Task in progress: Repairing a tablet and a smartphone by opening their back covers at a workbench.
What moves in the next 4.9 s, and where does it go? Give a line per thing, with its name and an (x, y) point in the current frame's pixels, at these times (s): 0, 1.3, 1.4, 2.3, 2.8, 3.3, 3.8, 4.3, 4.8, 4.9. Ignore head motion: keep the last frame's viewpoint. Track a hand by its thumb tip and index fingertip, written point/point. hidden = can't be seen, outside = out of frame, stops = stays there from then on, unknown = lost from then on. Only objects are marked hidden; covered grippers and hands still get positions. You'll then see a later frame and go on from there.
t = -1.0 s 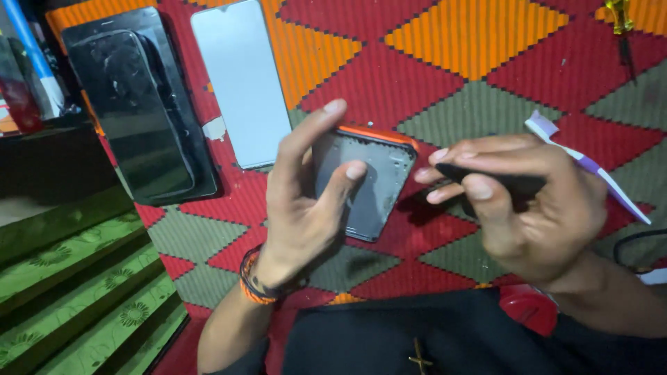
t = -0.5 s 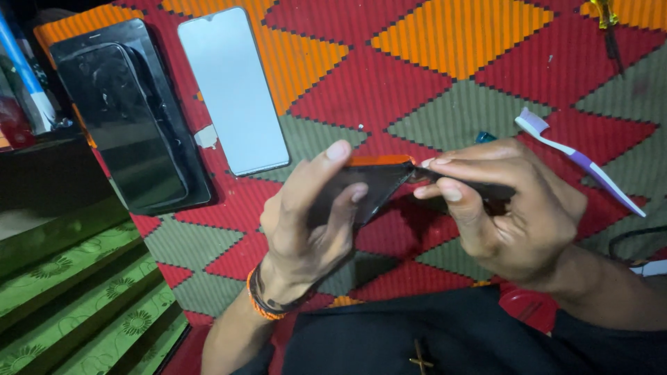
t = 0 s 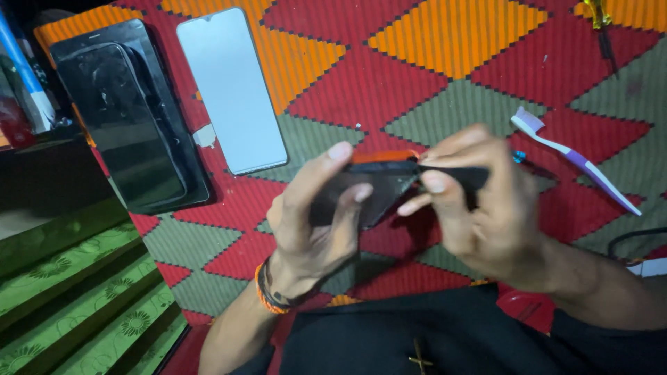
smartphone with orange back cover: (367, 190) (325, 172) (325, 172) (331, 174) (329, 173) (331, 179) (315, 169) (333, 177) (309, 155) (310, 155)
black pry tool: (456, 175) (407, 192) (405, 192) (412, 193) (412, 194) (408, 203) (402, 198) (408, 193) (392, 185) (392, 186)
left hand: (364, 184)/(331, 155) (313, 162)/(262, 133) (315, 164)/(266, 140) (322, 167)/(273, 144) (318, 168)/(268, 145) (323, 179)/(274, 163) (296, 164)/(242, 137) (323, 177)/(275, 156) (290, 143)/(243, 115) (290, 142)/(243, 114)
right hand: (430, 180)/(449, 159) (391, 192)/(400, 185) (387, 192)/(399, 186) (397, 191)/(406, 183) (398, 192)/(406, 184) (393, 202)/(407, 199) (390, 199)/(397, 192) (390, 195)/(400, 186) (386, 199)/(389, 190) (388, 199)/(391, 196)

